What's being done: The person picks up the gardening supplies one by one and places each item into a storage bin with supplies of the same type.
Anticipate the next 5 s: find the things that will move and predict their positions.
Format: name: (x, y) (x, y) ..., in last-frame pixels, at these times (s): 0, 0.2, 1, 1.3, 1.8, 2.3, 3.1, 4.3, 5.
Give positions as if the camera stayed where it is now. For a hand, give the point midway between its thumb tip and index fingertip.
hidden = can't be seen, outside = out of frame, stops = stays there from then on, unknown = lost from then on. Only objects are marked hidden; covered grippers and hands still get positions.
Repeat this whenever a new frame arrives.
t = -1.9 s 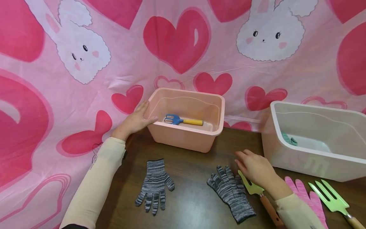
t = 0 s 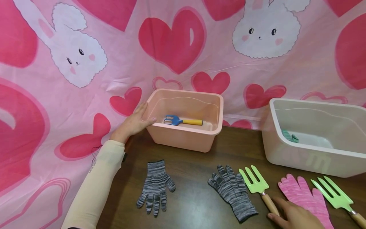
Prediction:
green garden fork with wooden handle: (262, 193) (262, 193) (265, 189) (266, 187) (268, 186) (267, 183) (266, 172) (269, 154) (270, 146)

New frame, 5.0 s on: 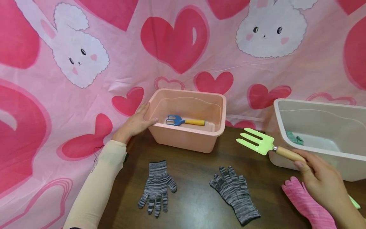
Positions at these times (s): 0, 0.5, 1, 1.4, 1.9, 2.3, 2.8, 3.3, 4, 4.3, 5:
green garden fork with wooden handle: (274, 148) (267, 142) (257, 137) (252, 137) (250, 137) (248, 134) (246, 131) (244, 127) (235, 122) (230, 120) (225, 117)
right hand: (296, 156) (289, 149) (276, 145) (270, 143) (267, 144) (265, 140) (264, 137) (261, 132) (250, 125) (247, 123) (241, 119)

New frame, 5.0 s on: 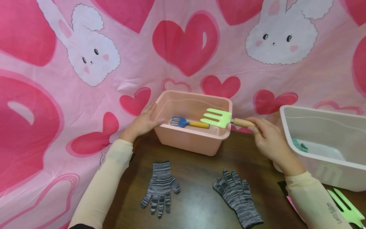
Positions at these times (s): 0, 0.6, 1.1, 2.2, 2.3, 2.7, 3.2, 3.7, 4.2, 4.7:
green garden fork with wooden handle: (232, 121) (229, 119) (227, 118) (226, 114) (225, 114) (223, 111) (226, 107) (224, 105) (223, 103) (218, 101)
right hand: (248, 124) (244, 122) (242, 120) (241, 116) (240, 116) (238, 113) (241, 109) (238, 107) (237, 105) (232, 103)

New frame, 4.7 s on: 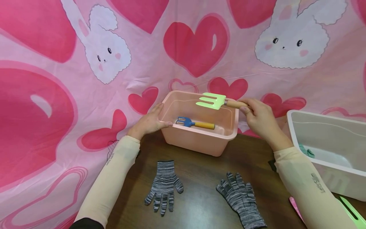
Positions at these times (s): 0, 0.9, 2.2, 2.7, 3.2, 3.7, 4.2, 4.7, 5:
green garden fork with wooden handle: (226, 102) (221, 101) (214, 96) (210, 93) (205, 93) (200, 95) (195, 101) (193, 104) (191, 108)
right hand: (240, 105) (236, 103) (228, 96) (224, 93) (218, 93) (212, 94) (207, 100) (204, 104) (200, 107)

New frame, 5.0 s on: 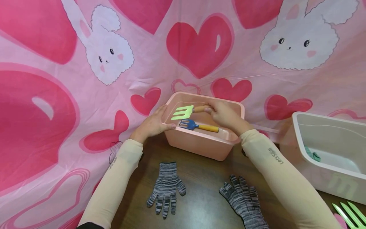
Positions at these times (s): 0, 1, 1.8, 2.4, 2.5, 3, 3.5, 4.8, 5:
right hand: (203, 109) (205, 119) (221, 118) (234, 122) (236, 123) (244, 131) (249, 138) (266, 158) (271, 162)

